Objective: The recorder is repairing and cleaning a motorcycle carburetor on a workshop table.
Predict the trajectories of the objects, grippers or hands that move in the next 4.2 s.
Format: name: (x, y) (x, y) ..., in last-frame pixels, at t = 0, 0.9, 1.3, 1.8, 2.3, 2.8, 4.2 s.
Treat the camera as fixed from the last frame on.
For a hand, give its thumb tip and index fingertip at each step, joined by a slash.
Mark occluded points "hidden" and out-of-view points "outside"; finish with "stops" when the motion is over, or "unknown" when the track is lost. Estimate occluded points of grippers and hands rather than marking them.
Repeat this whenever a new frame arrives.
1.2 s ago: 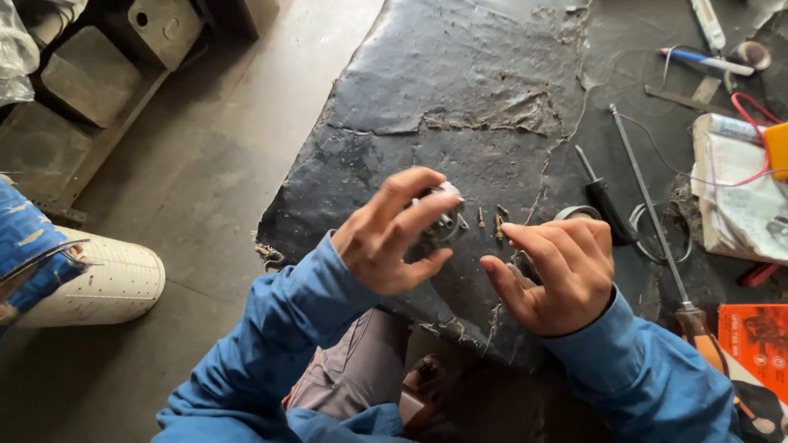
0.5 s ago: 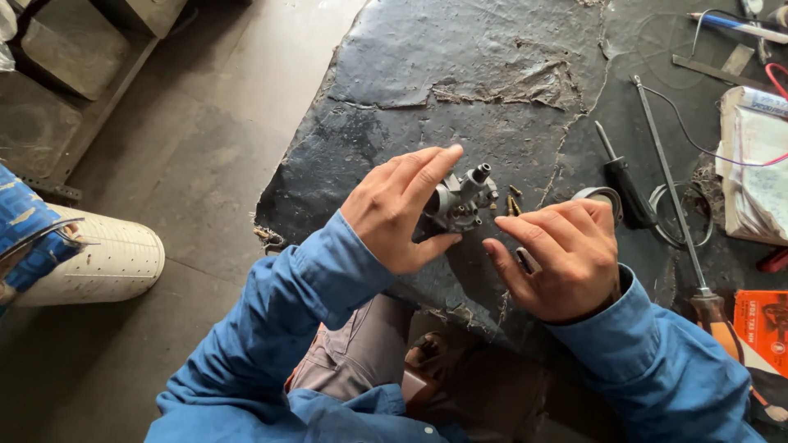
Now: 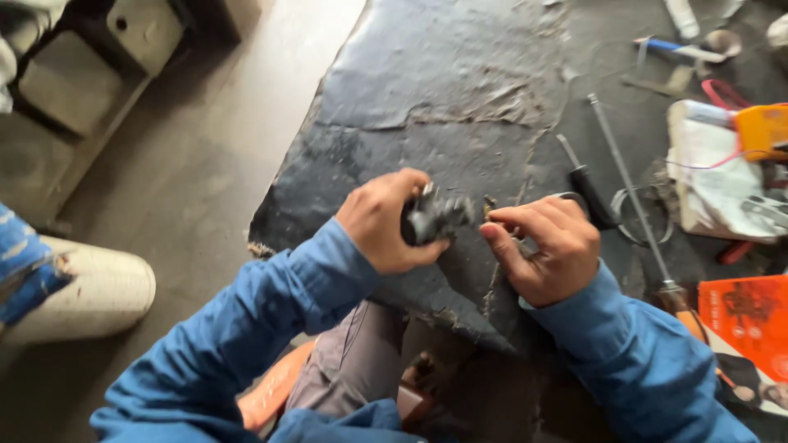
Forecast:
grey metal carburetor body: (433, 218) (501, 160) (510, 161) (506, 168) (506, 161) (509, 167) (506, 152)
small black carburetor cap: (464, 210) hidden hidden hidden (537, 181) (534, 189) (541, 169)
left hand: (442, 239)/(427, 180) (493, 188)/(538, 130) (518, 179)/(537, 122) (525, 171)/(520, 152) (514, 128)/(508, 141) (522, 138)/(513, 148) (522, 122)/(509, 129)
right hand: (484, 226)/(495, 216) (531, 180)/(516, 185) (533, 184)/(513, 204) (511, 204)/(507, 209) (511, 192)/(527, 160) (517, 200)/(526, 175) (531, 179)/(528, 164)

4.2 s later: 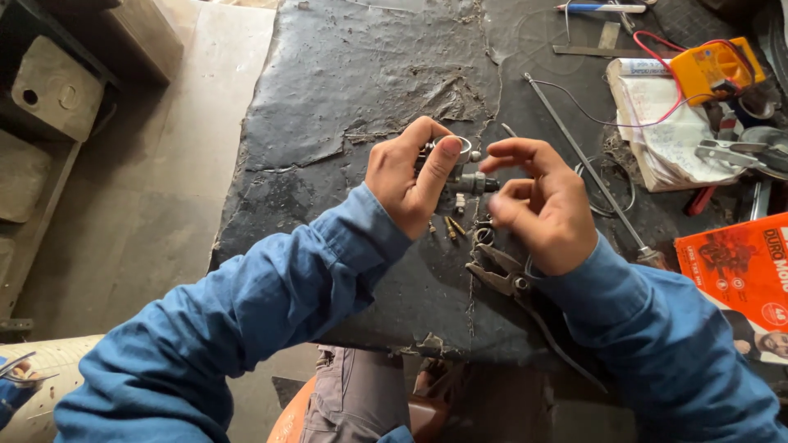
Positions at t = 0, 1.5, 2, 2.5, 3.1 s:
grey metal carburetor body: (451, 172) hidden hidden (444, 114) (425, 124)
small black carburetor cap: (488, 185) (404, 394) (446, 393) (450, 306) (459, 137)
right hand: (487, 189)/(482, 173) (510, 398)/(500, 370) (441, 428)/(442, 410) (508, 319)/(521, 303) (472, 124)/(476, 104)

